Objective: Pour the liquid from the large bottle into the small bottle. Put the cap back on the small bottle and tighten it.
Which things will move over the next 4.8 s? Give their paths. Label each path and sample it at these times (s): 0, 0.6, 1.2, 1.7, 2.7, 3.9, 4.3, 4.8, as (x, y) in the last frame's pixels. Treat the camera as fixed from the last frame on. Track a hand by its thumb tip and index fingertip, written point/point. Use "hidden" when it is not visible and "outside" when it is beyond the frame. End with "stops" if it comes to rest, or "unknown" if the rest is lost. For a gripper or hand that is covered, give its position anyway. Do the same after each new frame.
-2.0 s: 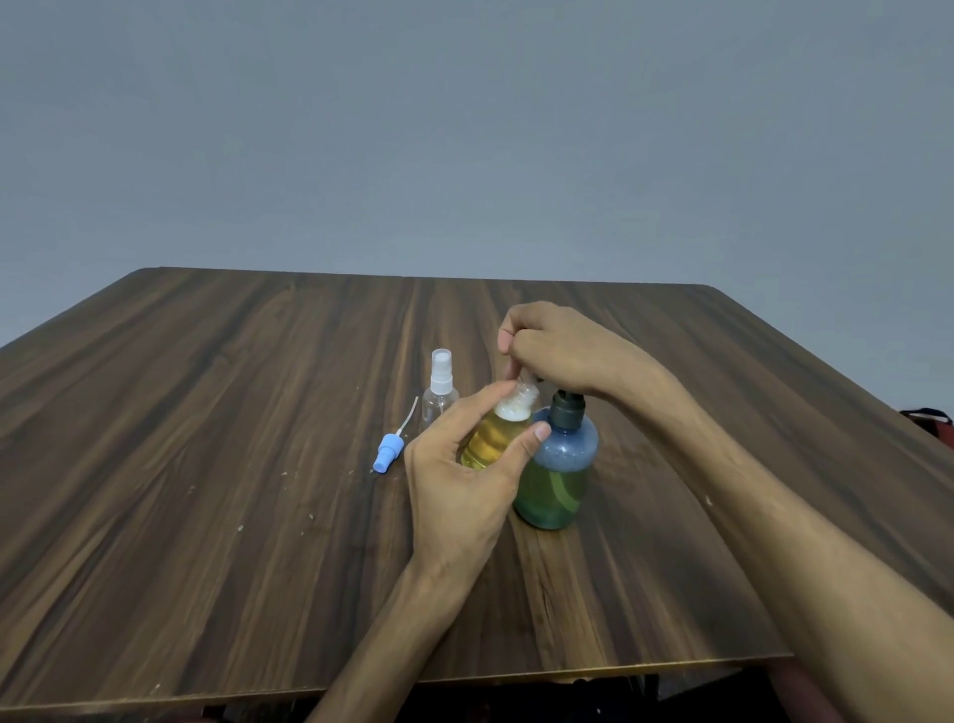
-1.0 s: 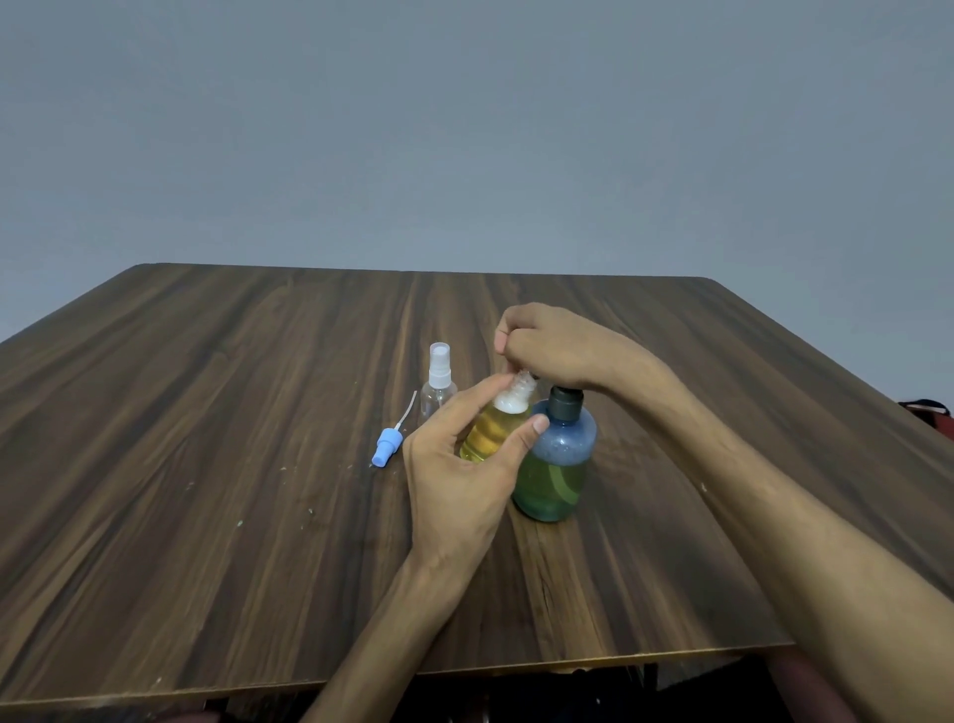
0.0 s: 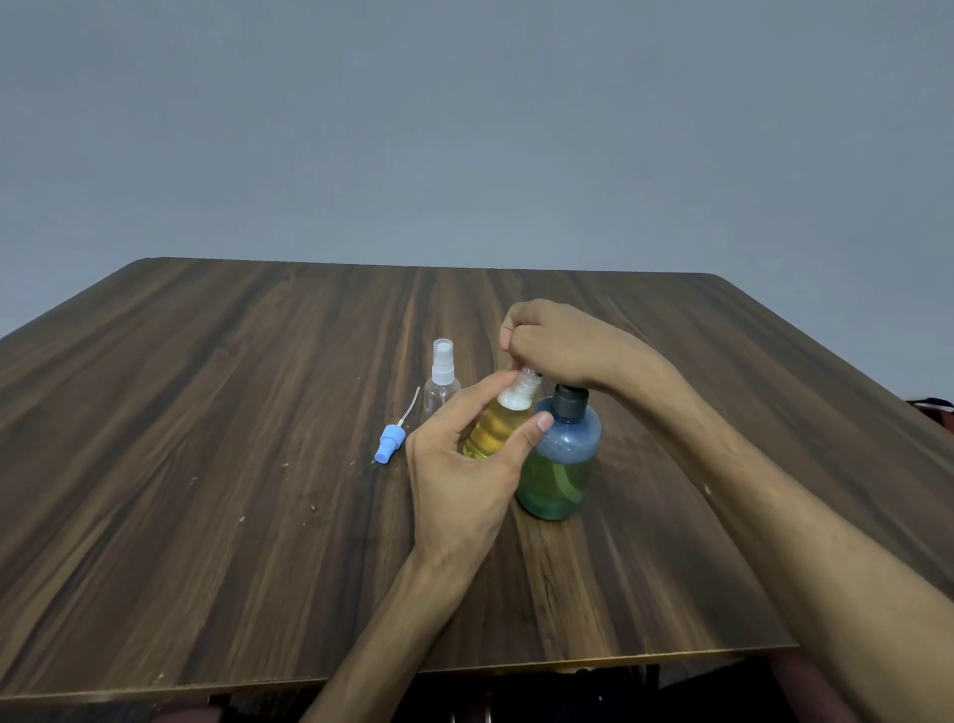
small bottle of yellow liquid: (499, 419) (498, 408) (427, 458) (349, 475) (386, 444) (435, 464) stops
blue spray cap: (391, 440) (391, 440) (389, 439) (389, 439) (422, 313) (460, 351) (463, 353) (438, 392)
left hand: (543, 416)/(515, 371) (533, 413)/(504, 372) (461, 454)/(441, 424) (382, 469)/(358, 437) (420, 437)/(393, 409) (466, 465)/(442, 436) (463, 472)/(440, 444) (457, 470)/(444, 443)
right hand: (519, 337)/(504, 351) (563, 276)/(554, 283) (543, 389)/(533, 387) (402, 450)/(377, 430) (424, 326)/(427, 304) (463, 368)/(456, 346) (465, 370)/(461, 349) (443, 404)/(436, 396)

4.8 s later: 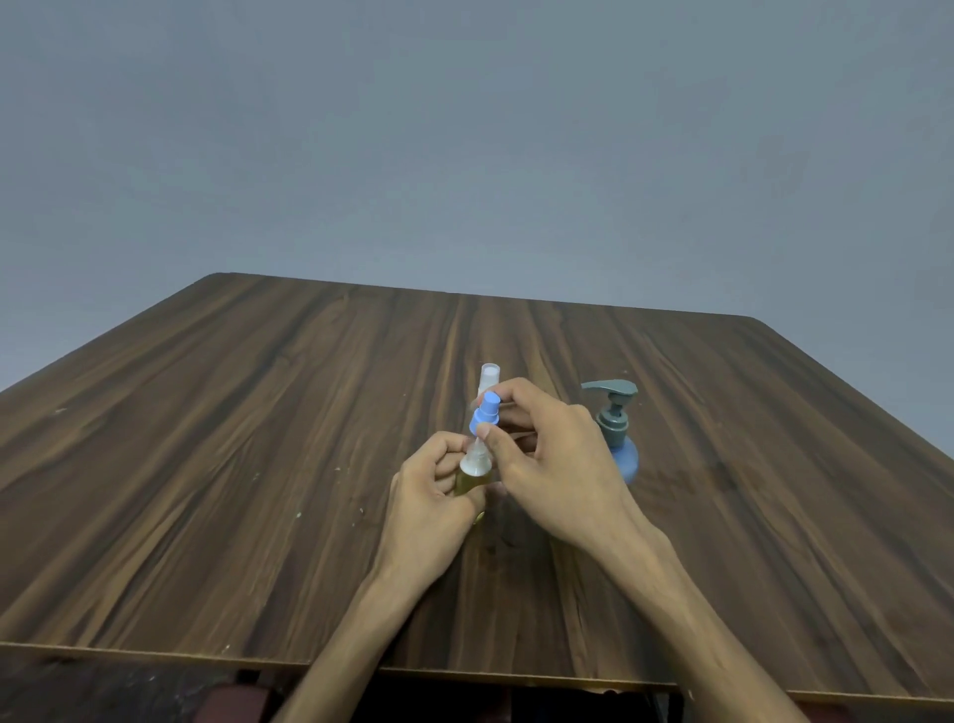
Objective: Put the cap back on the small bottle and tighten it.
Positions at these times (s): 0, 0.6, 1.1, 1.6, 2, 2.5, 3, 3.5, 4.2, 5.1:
small bottle of yellow liquid: (473, 483) (466, 483) (464, 484) (463, 486) (461, 486) (460, 485) (463, 485) (463, 485) (441, 472) (444, 431)
blue spray cap: (486, 413) (481, 435) (478, 447) (481, 437) (478, 440) (481, 438) (478, 442) (480, 442) (453, 432) (446, 392)
small clear bottle: hidden hidden hidden hidden hidden hidden hidden hidden (469, 427) (473, 448)
white spray cap: (489, 377) (489, 377) (489, 377) (489, 377) (489, 377) (489, 377) (489, 377) (489, 377) (482, 395) (480, 402)
left hand: (495, 488)/(485, 462) (504, 491)/(480, 468) (503, 492)/(479, 468) (498, 492)/(475, 477) (501, 492)/(476, 477) (502, 492)/(477, 480) (500, 493)/(481, 477) (503, 492)/(485, 470) (456, 471)/(460, 463) (433, 450)/(444, 400)
right hand: (490, 424)/(484, 416) (491, 444)/(473, 425) (496, 447)/(460, 448) (445, 449)/(496, 433) (457, 446)/(505, 436) (451, 450)/(505, 436) (454, 443)/(500, 429) (462, 441)/(511, 433) (452, 436)/(474, 379) (454, 444)/(486, 427)

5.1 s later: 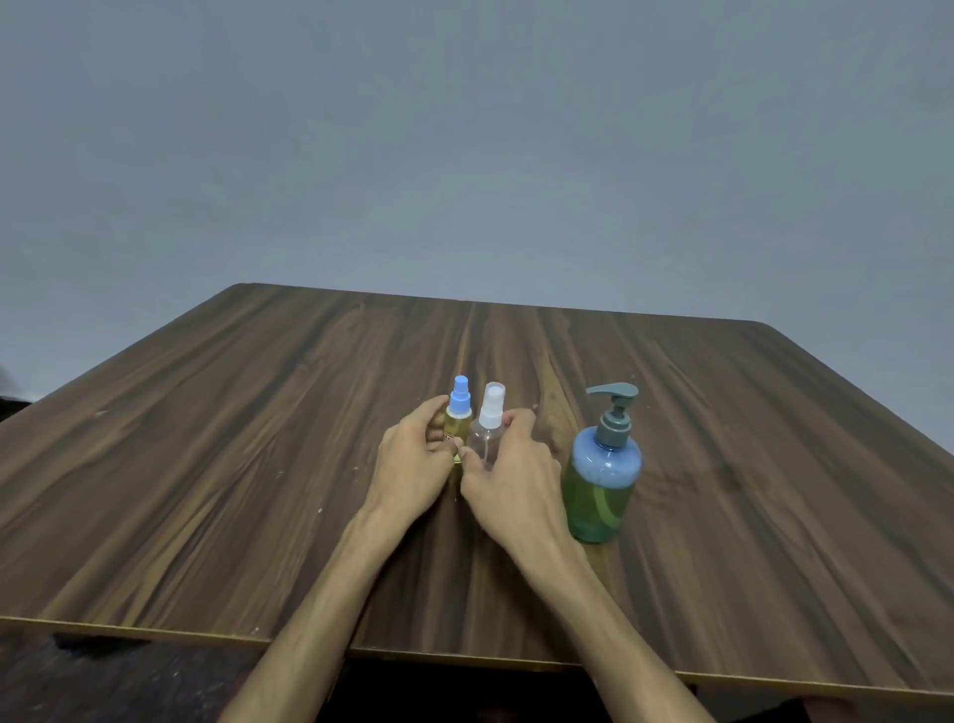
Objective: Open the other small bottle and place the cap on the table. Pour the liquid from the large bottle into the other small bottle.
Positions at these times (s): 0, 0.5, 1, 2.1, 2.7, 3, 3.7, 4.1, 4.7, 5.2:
small clear bottle: (484, 446) (486, 487) (510, 514) (518, 505) (515, 508) (513, 509) (528, 464) (543, 450) (531, 436) (528, 416)
white spray cap: (492, 404) (474, 411) (460, 455) (410, 464) (410, 426) (418, 455) (416, 467) stops
large green pump bottle: (602, 477) (602, 477) (602, 477) (602, 477) (602, 477) (602, 477) (602, 477) (602, 477) (587, 475) (576, 468)
left hand: (447, 450)/(458, 402) (475, 431)/(502, 428) (533, 447)/(509, 446) (430, 478)/(425, 455) (422, 429)/(411, 429) (426, 461)/(417, 453) (541, 481)/(542, 443) (570, 457)/(563, 432) (560, 441)/(548, 414) (561, 424)/(546, 390)
right hand: (467, 444)/(497, 428) (460, 485)/(473, 448) (473, 510)/(487, 480) (492, 514)/(517, 493) (490, 518)/(509, 502) (487, 520)/(507, 501) (514, 499)/(522, 445) (619, 425)/(615, 415) (613, 359)/(565, 426) (582, 333)/(559, 346)

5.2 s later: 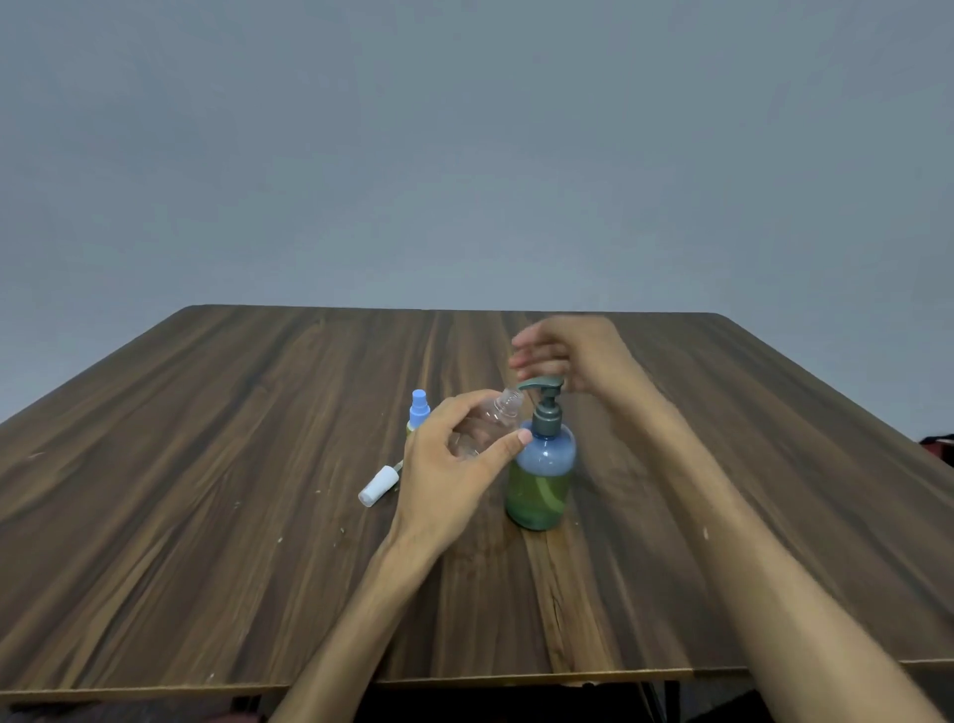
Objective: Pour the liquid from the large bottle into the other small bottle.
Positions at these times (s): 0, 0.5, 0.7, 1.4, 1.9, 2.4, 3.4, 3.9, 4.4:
left hand: (521, 431)/(504, 397) (532, 434)/(506, 393) (530, 437)/(504, 398) (528, 435)/(499, 395) (530, 435)/(496, 392) (531, 434)/(493, 386) (518, 441)/(483, 407) (514, 442)/(479, 412) (513, 444)/(476, 411)
right hand: (537, 337)/(515, 352) (506, 384)/(481, 411) (505, 385)/(482, 415) (494, 379)/(490, 409) (494, 372)/(491, 404) (499, 379)/(506, 404) (494, 369)/(489, 406) (489, 362)/(492, 397) (497, 365)/(493, 396)

